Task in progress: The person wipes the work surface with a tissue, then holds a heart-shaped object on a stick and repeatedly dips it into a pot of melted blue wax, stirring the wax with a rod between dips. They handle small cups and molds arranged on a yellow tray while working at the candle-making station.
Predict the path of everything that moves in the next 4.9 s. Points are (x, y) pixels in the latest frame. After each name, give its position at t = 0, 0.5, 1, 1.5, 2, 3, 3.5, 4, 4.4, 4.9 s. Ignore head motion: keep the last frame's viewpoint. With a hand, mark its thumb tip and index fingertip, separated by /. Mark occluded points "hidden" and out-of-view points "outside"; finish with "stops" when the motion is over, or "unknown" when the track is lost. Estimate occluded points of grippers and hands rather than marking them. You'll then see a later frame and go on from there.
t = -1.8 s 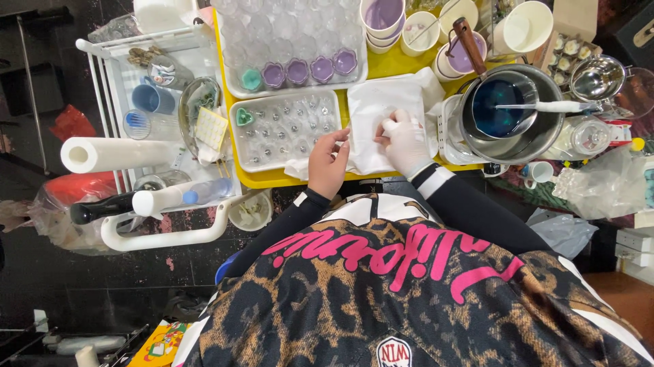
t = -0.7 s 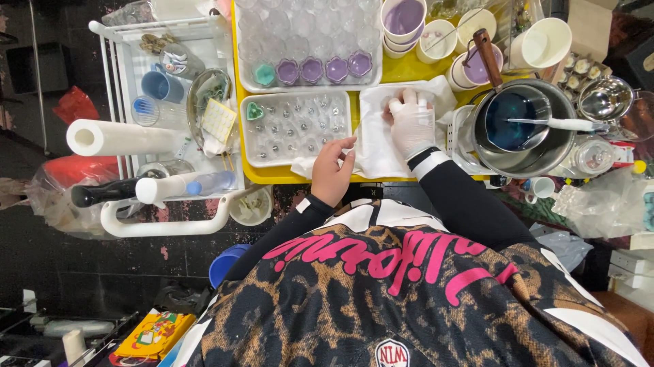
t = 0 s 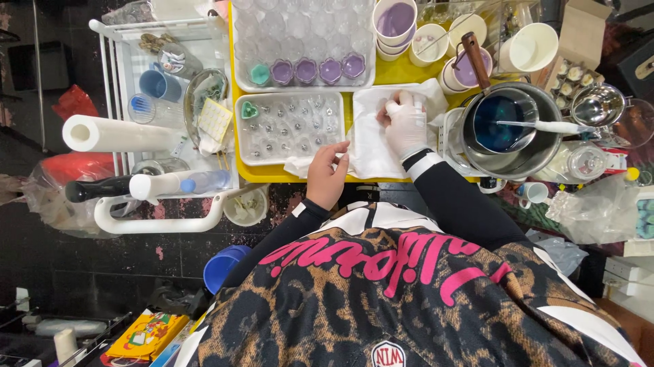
long metal spoon with white handle: (540, 125) (540, 125) (540, 125) (540, 125) (540, 125) (540, 125) (540, 125) (540, 125) (391, 152) (416, 140)
small steel saucepan with wooden handle: (504, 119) (504, 119) (504, 119) (504, 119) (504, 119) (504, 119) (504, 119) (504, 119) (504, 119) (390, 136)
left hand: (346, 158)/(347, 143) (367, 142)/(366, 119) (329, 155)/(321, 139) (252, 255)/(245, 248) (245, 277)/(240, 270) (239, 265)/(235, 259) (237, 309)/(233, 301) (267, 280)/(268, 277) (286, 166)/(250, 144) (344, 91)/(330, 72)
right hand: (384, 118)/(384, 114) (385, 117)/(386, 113) (366, 154)/(370, 151) (285, 240)/(288, 237) (282, 177)/(284, 178) (273, 197)/(273, 196) (300, 260)/(297, 248) (403, 195)/(405, 183) (407, 145)/(422, 118) (446, 145)/(450, 140)

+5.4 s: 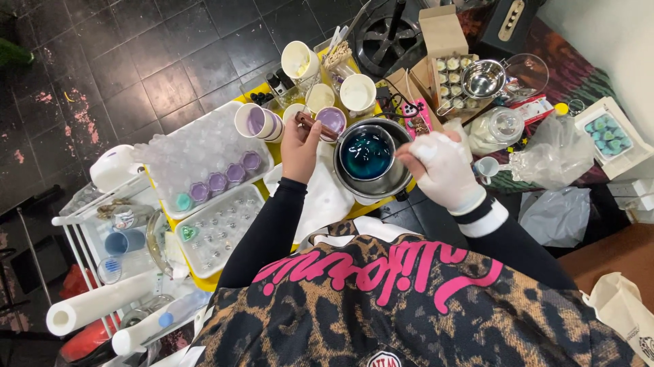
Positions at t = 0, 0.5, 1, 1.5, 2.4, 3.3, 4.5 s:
long metal spoon with white handle: (393, 155) (418, 166) (418, 169) (417, 161) (408, 156) (394, 149) (423, 149)
small steel saucepan with wooden handle: (366, 151) (384, 151) (386, 155) (385, 153) (380, 154) (372, 155) (402, 162)
left hand: (317, 124)/(311, 116) (339, 118)/(333, 108) (341, 118)/(336, 110) (340, 116)/(335, 109) (326, 132)/(320, 126) (318, 157)/(307, 152) (277, 170)/(292, 160)
right hand: (401, 156)/(400, 154) (420, 165)/(423, 163) (421, 167)/(423, 166) (420, 160)/(423, 159) (420, 149)/(415, 150) (409, 134)/(405, 137) (393, 206)/(415, 202)

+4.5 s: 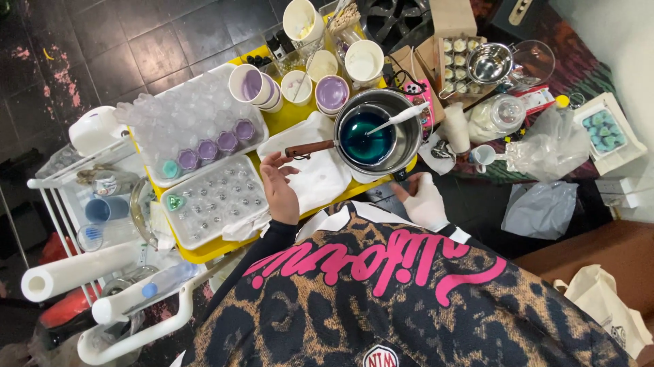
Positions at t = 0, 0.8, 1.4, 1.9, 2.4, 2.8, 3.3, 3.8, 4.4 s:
long metal spoon with white handle: (394, 120) (394, 120) (394, 120) (424, 106) (433, 92) (415, 117) (401, 127) (399, 131) (392, 138)
left hand: (265, 167)/(280, 155) (282, 166)/(295, 158) (296, 168)/(302, 164) (313, 175)/(313, 171) (294, 170)/(284, 162) (278, 170)/(258, 157) stops
right hand: (391, 189)/(413, 182) (418, 171)/(424, 176) (444, 166)/(434, 175) (474, 88)/(473, 77) (460, 82)/(455, 82) (434, 115)/(436, 115) (431, 122)/(430, 116) (437, 125)/(437, 123) (441, 125)/(440, 120)

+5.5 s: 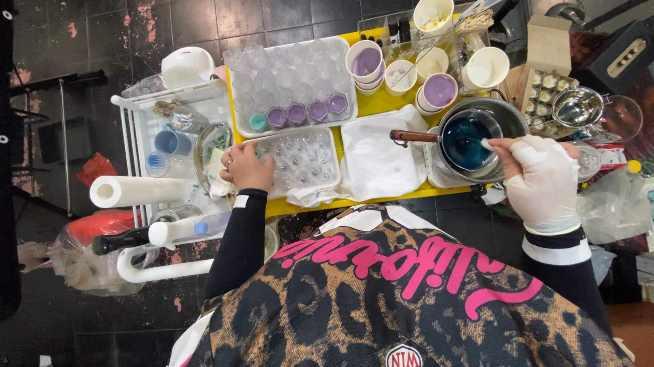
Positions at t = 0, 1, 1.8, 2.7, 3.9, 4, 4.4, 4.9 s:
long metal spoon with white handle: (485, 144) (500, 143) (495, 144) (486, 157) (517, 153) (525, 157) (526, 148) (469, 134)
clear heart-shaped candle cup with wick: hidden (256, 154) (316, 163) (382, 182) (386, 170) (392, 169) (397, 171) (384, 168)
left hand: (270, 159)/(255, 145) (264, 155)/(261, 153) (306, 158)/(304, 153) (387, 203)/(381, 175) (386, 192)/(391, 159) (388, 191)/(395, 152) (395, 191)/(398, 159) (389, 186)/(380, 144)
right hand: (493, 151)/(494, 149) (516, 150)/(513, 150) (507, 151)/(507, 151) (491, 170)/(490, 162) (523, 159)/(525, 161) (546, 156)/(545, 157) (565, 144)/(552, 146) (483, 136)/(479, 136)

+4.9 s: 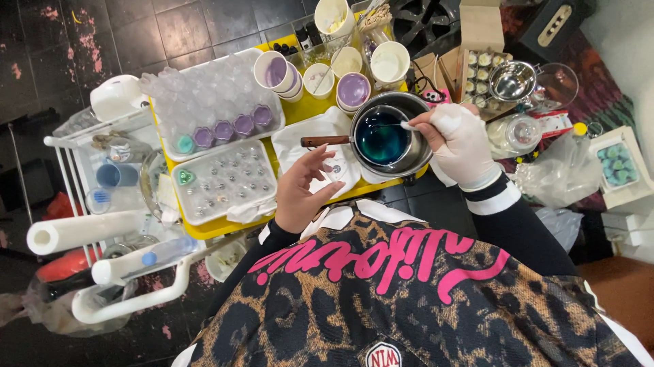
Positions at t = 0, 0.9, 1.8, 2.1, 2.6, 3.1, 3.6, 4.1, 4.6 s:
long metal spoon with white handle: (405, 124) (386, 124) (390, 124) (401, 118) (416, 110) (406, 112) (387, 126) (403, 117) (399, 121)
clear heart-shaped candle cup with wick: (334, 169) (322, 168) (313, 155) (320, 149) (334, 138) (340, 134) (339, 135) (338, 134) (332, 145)
left hand: (341, 186)/(326, 146) (332, 181)/(316, 154) (321, 171)/(305, 146) (328, 164)/(313, 141) (342, 155)/(327, 130) (348, 150)/(332, 125) (346, 150)/(330, 125) (346, 150)/(330, 125) (336, 161)/(321, 137)
right hand: (417, 124)/(415, 125) (408, 121)/(401, 121) (421, 100)/(408, 112) (437, 95)/(422, 108) (465, 84)/(447, 97) (451, 89)/(436, 102) (413, 122)/(415, 131) (464, 98)/(447, 113) (425, 108)/(416, 115)

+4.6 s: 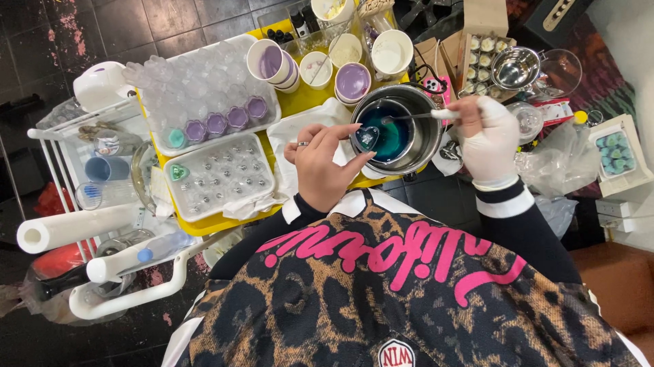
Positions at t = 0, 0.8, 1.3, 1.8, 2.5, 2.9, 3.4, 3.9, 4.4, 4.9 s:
long metal spoon with white handle: (434, 114) (428, 112) (445, 104) (432, 127) (459, 114) (419, 116) (434, 109) (441, 109) (427, 138) (446, 112)
clear heart-shaped candle cup with wick: (367, 138) (360, 144) (366, 136) (371, 134) (368, 136) (353, 151) (357, 146) (368, 140) (371, 138) (361, 142)
left hand: (370, 154)/(356, 129) (361, 161)/(348, 136) (371, 152)/(358, 128) (375, 150)/(362, 125) (371, 153)/(359, 129) (357, 164)/(346, 140) (362, 165)/(349, 140) (371, 155)/(359, 129) (373, 155)/(361, 130) (363, 158)/(351, 136)
right hand: (465, 101)/(452, 108) (464, 83)/(450, 95) (500, 72)/(480, 89) (468, 119)/(460, 128) (504, 99)/(488, 112) (446, 91)/(434, 103) (473, 78)/(457, 93) (492, 78)/(474, 94) (455, 144)/(454, 143) (489, 91)/(475, 105)

